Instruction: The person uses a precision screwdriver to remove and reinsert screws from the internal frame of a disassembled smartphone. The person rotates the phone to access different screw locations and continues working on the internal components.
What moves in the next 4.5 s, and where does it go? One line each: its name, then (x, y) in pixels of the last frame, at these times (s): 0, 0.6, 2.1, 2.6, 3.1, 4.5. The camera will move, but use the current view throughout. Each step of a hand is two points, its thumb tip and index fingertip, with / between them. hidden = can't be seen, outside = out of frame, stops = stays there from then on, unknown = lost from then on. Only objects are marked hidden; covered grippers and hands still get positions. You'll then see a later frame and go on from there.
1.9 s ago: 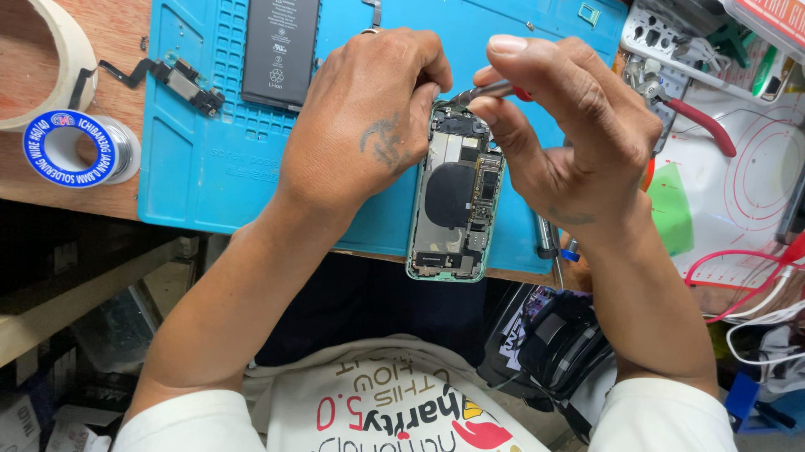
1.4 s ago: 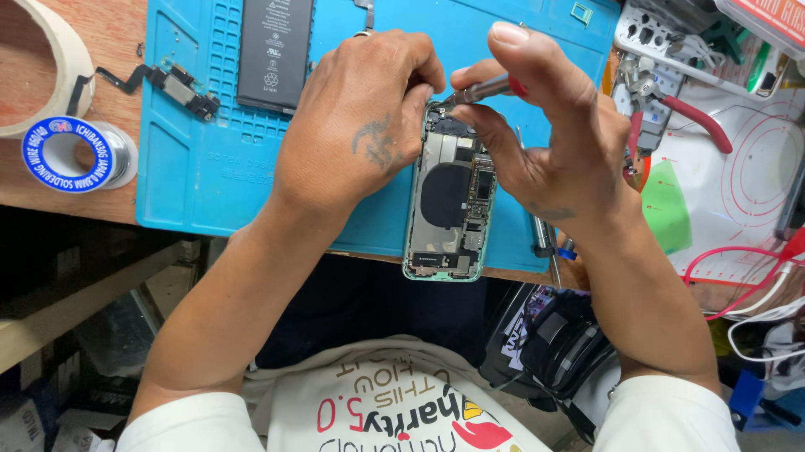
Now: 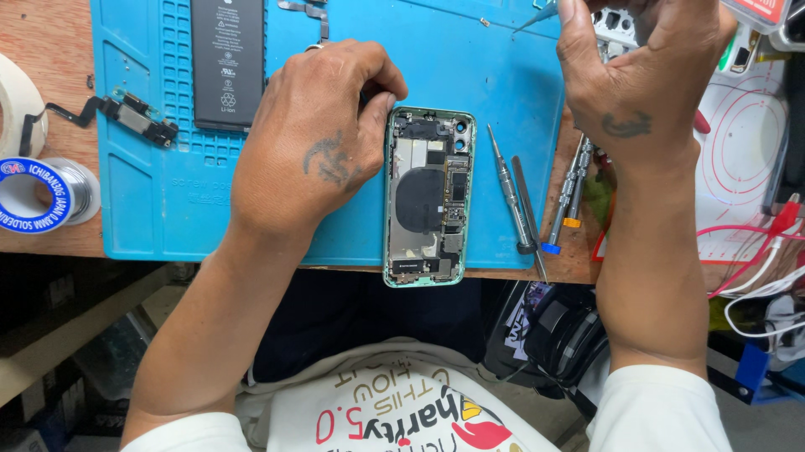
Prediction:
red-capped precision screwdriver: (551, 11) (555, 14) (578, 43) (576, 47) (571, 52) (509, 63)
left hand: (386, 95)/(394, 93) (386, 96)/(390, 91) (433, 107)/(425, 101) (431, 108)/(423, 101) (413, 101)/(412, 89) (397, 102)/(401, 93)
right hand: (587, 14)/outside (593, 25)/outside (543, 61)/outside (543, 69)/outside (531, 78)/outside (483, 83)/(547, 14)

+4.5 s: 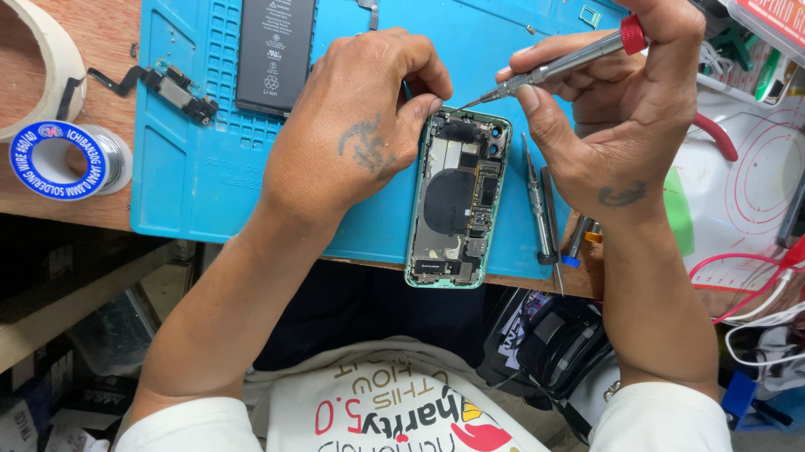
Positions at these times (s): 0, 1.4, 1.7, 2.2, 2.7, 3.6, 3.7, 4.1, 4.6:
red-capped precision screwdriver: (560, 67) (523, 116) (511, 109) (507, 95) (509, 96) (497, 106) (495, 102) (495, 111) (654, 57)
right hand: (526, 85)/(611, 20) (496, 116)/(551, 68) (478, 119)/(540, 55) (487, 118)/(542, 48) (497, 110)/(545, 32) (475, 114)/(516, 61) (479, 115)/(518, 56) (476, 115)/(514, 66) (590, 72)/outside

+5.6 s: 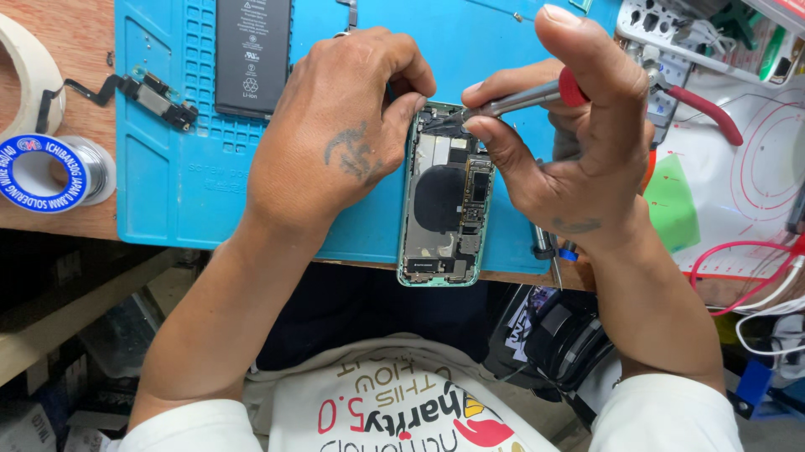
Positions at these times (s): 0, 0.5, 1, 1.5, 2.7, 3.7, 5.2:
red-capped precision screwdriver: (518, 100) (510, 102) (506, 108) (504, 113) (510, 112) (626, 6) (465, 124)
left hand: (422, 97)/(420, 84) (422, 97)/(419, 88) (425, 98)/(420, 87) (425, 100)/(420, 89) (427, 101)/(422, 88) (426, 92)/(423, 82) (416, 72)/(419, 64)
right hand: (476, 130)/(564, 44) (471, 127)/(547, 49) (468, 133)/(538, 60) (468, 135)/(532, 66) (468, 134)/(540, 55) (608, 34)/(628, 43) (451, 131)/(454, 114)

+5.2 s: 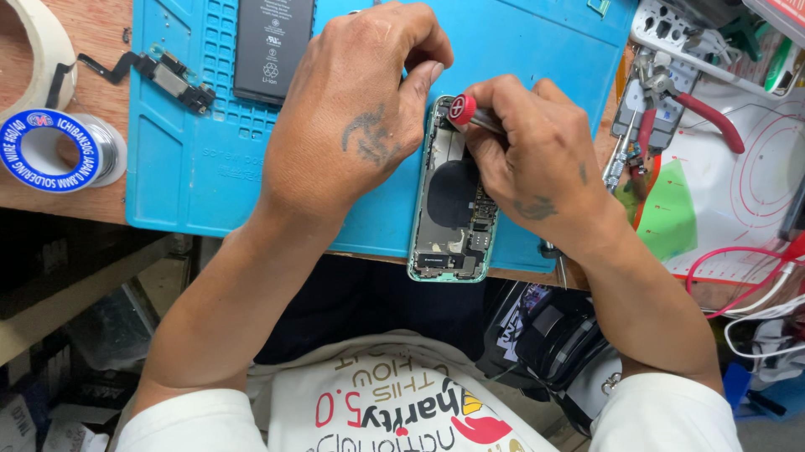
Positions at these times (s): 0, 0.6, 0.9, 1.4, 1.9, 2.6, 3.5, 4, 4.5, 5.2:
red-capped precision screwdriver: (481, 118) (507, 108) (485, 130) (487, 139) (483, 145) (482, 149) (483, 158) (482, 151) (483, 155) (695, 32)
right hand: (465, 125)/(471, 108) (482, 113)/(474, 106) (476, 133)/(453, 113) (472, 144)/(451, 121) (469, 147)/(444, 121) (480, 157)/(444, 128) (482, 163)/(441, 126) (480, 156)/(437, 119) (482, 157)/(438, 122) (704, 34)/(680, 44)

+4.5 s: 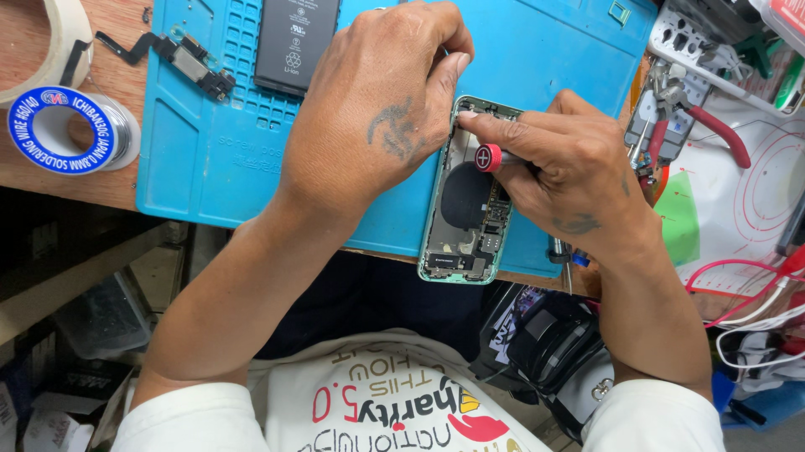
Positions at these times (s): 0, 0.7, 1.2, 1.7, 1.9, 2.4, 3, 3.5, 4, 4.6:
red-capped precision screwdriver: (506, 158) (773, 47) (739, 30) (709, 15) (773, 34) (707, 71) (721, 72) (733, 75) (737, 79) (743, 102)
left hand: (463, 52)/(461, 51) (467, 55)/(468, 52) (470, 52)/(473, 53) (479, 54)/(479, 45) (506, 64)/(505, 41) (519, 78)/(507, 60) (524, 73)/(512, 69) (523, 79)/(521, 68) stops
right hand: (502, 160)/(464, 122) (742, 50)/(715, 58) (708, 10)/(680, 32) (705, 26)/(709, 27) (693, 56)/(741, 35) (650, 83)/(737, 62) (651, 86)/(756, 62) (658, 84)/(759, 60) (667, 78)/(761, 56) (687, 115)/(719, 117)

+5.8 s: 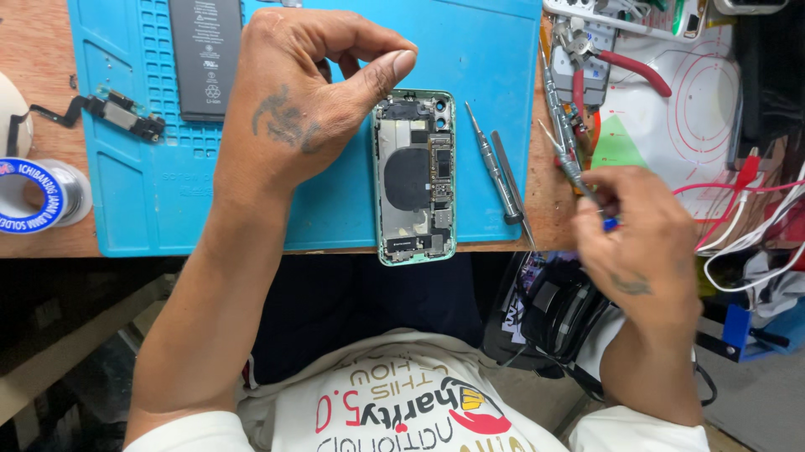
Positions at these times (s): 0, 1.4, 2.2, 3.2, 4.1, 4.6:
blue-capped precision screwdriver: (579, 180) (590, 43) (590, 44) (592, 45) (597, 47) (594, 54)
left hand: (410, 59)/(409, 56) (435, 89)/(436, 73) (438, 91)/(437, 77) (437, 86)/(434, 76) (443, 86)/(432, 74) (445, 91)/(430, 73)
right hand: (591, 202)/(602, 183) (565, 68)/outside (587, 68)/outside (589, 67)/outside (597, 71)/outside (592, 81)/(701, 1)

